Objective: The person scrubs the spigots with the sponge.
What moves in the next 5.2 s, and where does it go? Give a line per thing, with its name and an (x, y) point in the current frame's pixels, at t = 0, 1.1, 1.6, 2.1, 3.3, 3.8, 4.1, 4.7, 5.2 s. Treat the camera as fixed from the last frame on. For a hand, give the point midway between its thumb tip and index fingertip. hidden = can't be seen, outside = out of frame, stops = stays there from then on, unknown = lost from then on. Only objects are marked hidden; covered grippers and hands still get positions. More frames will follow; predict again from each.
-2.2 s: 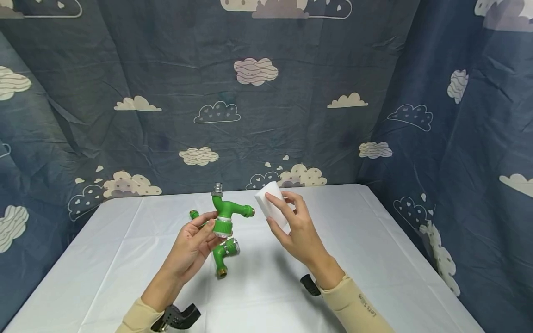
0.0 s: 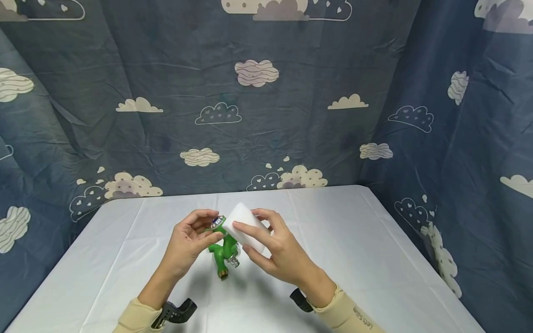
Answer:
white sponge: (246, 228) (266, 214) (244, 229) (256, 220) (243, 228) (243, 229) (251, 221) (266, 212) (257, 234)
green spigot with chrome nozzle: (227, 240) (217, 226) (219, 224) (226, 228) (217, 220) (217, 221) (220, 223) (222, 222) (233, 228)
left hand: (229, 224) (226, 221) (228, 223) (231, 227) (226, 214) (228, 217) (227, 217) (224, 214) (233, 219)
right hand: (248, 235) (268, 219) (249, 236) (258, 226) (245, 238) (246, 237) (254, 230) (273, 210) (265, 221)

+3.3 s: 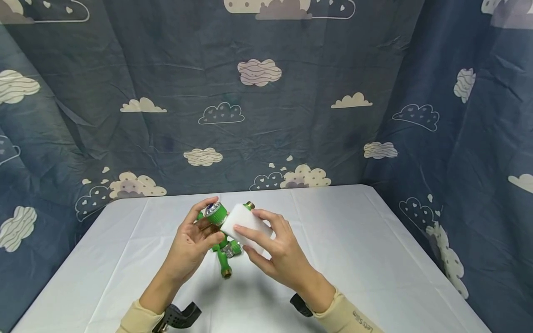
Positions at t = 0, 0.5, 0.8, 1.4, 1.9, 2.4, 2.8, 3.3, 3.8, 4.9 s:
white sponge: (247, 228) (246, 229) (254, 220) (269, 212) (260, 234) (260, 232) (288, 202) stops
green spigot with chrome nozzle: (220, 219) (220, 220) (223, 223) (225, 222) (236, 227) (234, 227) (224, 221) (173, 203) (157, 213) (155, 219)
left hand: (229, 214) (231, 217) (230, 217) (227, 214) (236, 219) (235, 218) (224, 213) (173, 199) (157, 212) (159, 210)
right hand: (248, 237) (249, 237) (257, 229) (276, 209) (268, 221) (272, 217) (300, 194) (300, 194) (298, 197) (296, 197)

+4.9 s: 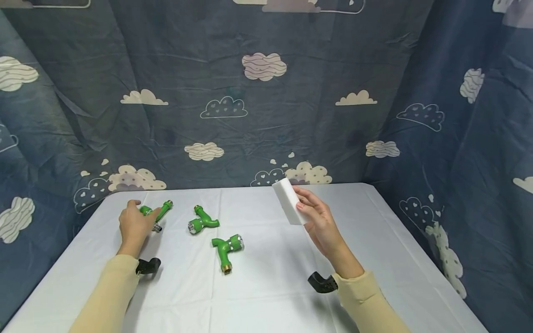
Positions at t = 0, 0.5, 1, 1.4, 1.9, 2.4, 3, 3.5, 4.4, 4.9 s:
white sponge: (290, 201) (293, 199) (295, 199) (296, 202) (294, 203) (281, 208) (260, 217) (265, 214) (264, 215) (267, 212)
green spigot with brass thread: (202, 221) (202, 221) (204, 220) (205, 217) (196, 210) (208, 206) (239, 226) (248, 225) (238, 219) (247, 224)
left hand: (159, 205) (206, 208) (213, 216) (214, 214) (208, 205) (210, 204) (244, 219) (247, 217) (239, 209) (244, 212)
right hand: (300, 195) (302, 193) (304, 192) (305, 194) (302, 195) (287, 205) (263, 226) (267, 223) stops

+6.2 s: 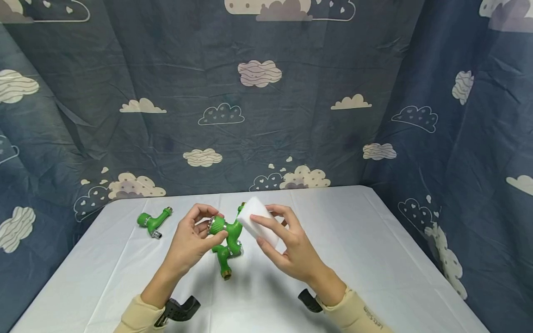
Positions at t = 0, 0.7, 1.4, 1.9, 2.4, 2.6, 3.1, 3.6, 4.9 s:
white sponge: (259, 222) (264, 218) (269, 212) (258, 222) (274, 209) (268, 216) (262, 224) (257, 220) (264, 214)
green spigot with brass thread: (229, 228) (230, 234) (229, 231) (232, 240) (220, 226) (217, 225) (218, 223) (220, 217) (221, 216)
left hand: (232, 223) (233, 223) (235, 225) (243, 236) (224, 212) (220, 209) (217, 208) (216, 210) (222, 216)
right hand: (264, 228) (268, 225) (274, 219) (264, 228) (279, 214) (275, 216) (270, 218) (265, 228) (269, 222)

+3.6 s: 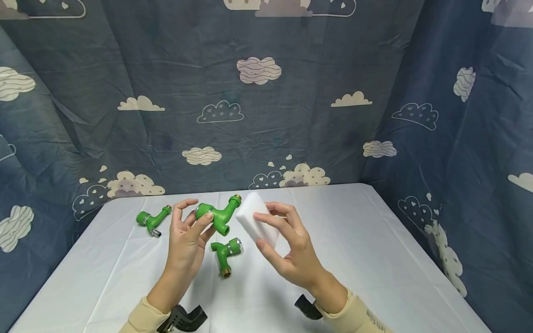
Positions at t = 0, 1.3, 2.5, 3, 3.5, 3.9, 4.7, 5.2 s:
white sponge: (257, 219) (263, 213) (283, 203) (273, 211) (271, 214) (251, 225) (260, 220) (264, 215)
green spigot with brass thread: (219, 216) (221, 215) (226, 214) (233, 224) (216, 212) (230, 219) (240, 223) (249, 223)
left hand: (215, 209) (221, 215) (225, 208) (241, 215) (223, 209) (233, 220) (242, 225) (253, 229)
right hand: (264, 227) (269, 221) (293, 198) (283, 204) (278, 211) (258, 232) (271, 218) (271, 220)

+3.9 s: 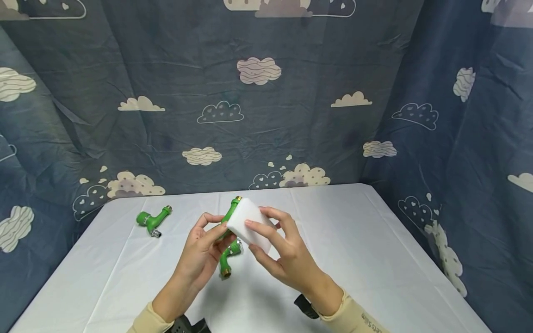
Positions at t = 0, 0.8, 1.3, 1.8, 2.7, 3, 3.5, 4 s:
white sponge: (251, 225) (260, 220) (264, 215) (264, 211) (285, 200) (309, 198) (332, 200) (336, 208)
green spigot with brass thread: (230, 219) (240, 223) (249, 223) (243, 223) (218, 222) (175, 226) (156, 251) (156, 257)
left hand: (233, 220) (242, 225) (253, 229) (253, 230) (223, 225) (184, 229) (162, 253) (160, 261)
right hand: (259, 232) (271, 218) (271, 220) (268, 220) (289, 208) (312, 201) (337, 202) (343, 208)

